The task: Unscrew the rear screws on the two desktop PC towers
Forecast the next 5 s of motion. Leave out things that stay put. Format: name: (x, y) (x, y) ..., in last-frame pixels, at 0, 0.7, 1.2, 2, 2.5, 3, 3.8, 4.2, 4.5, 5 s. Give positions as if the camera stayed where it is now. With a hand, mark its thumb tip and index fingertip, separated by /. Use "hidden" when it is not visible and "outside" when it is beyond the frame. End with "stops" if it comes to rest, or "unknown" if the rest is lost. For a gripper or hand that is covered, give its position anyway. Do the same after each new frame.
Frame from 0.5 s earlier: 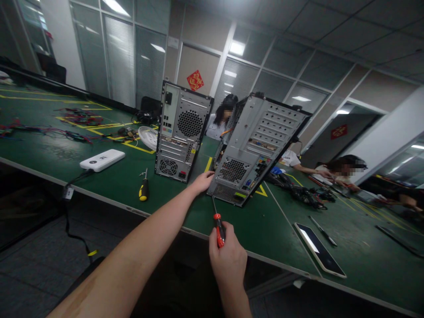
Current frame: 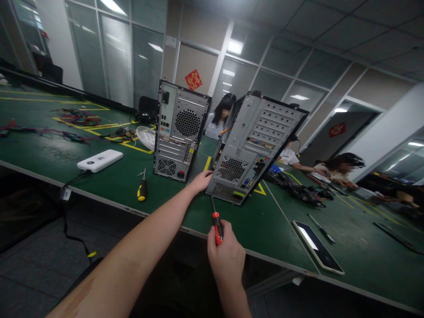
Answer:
red and black screwdriver: (217, 222) (216, 221) (213, 220) (208, 219) stops
right hand: (216, 228)/(217, 223) (215, 228)/(215, 224) (211, 230)/(208, 224) (203, 239)/(201, 224) (202, 239)/(201, 226) (205, 239)/(199, 232) (208, 237)/(203, 226) (206, 242)/(198, 227) stops

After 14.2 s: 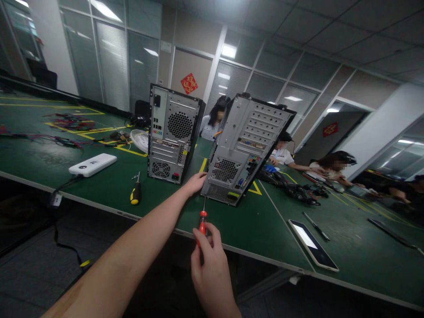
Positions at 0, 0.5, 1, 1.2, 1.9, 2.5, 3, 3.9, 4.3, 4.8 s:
right hand: (200, 246)/(192, 230) (198, 240)/(199, 225) (201, 243)/(194, 230) (198, 242)/(194, 228) (197, 242)/(193, 231) (199, 240)/(199, 225) (199, 241)/(196, 228) (198, 242)/(200, 225) (202, 244)/(195, 230) (199, 241)/(200, 224)

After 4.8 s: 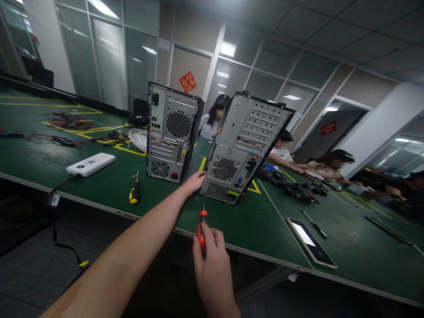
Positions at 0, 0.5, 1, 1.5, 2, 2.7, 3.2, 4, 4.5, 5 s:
right hand: (199, 239)/(199, 223) (200, 242)/(192, 230) (202, 249)/(190, 230) (198, 243)/(191, 229) (199, 245)/(190, 230) (196, 242)/(190, 230) (201, 245)/(190, 231) (200, 243)/(192, 229) stops

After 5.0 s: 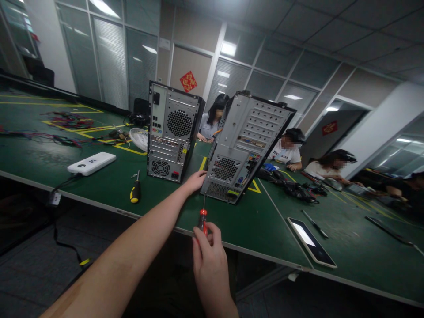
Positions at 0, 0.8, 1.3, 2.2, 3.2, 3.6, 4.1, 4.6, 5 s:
right hand: (200, 240)/(193, 229) (197, 245)/(190, 229) (195, 243)/(190, 229) (197, 242)/(191, 230) (197, 242)/(190, 229) (198, 242)/(192, 229) (202, 233)/(201, 220) (201, 227)/(203, 215) (202, 229)/(205, 230)

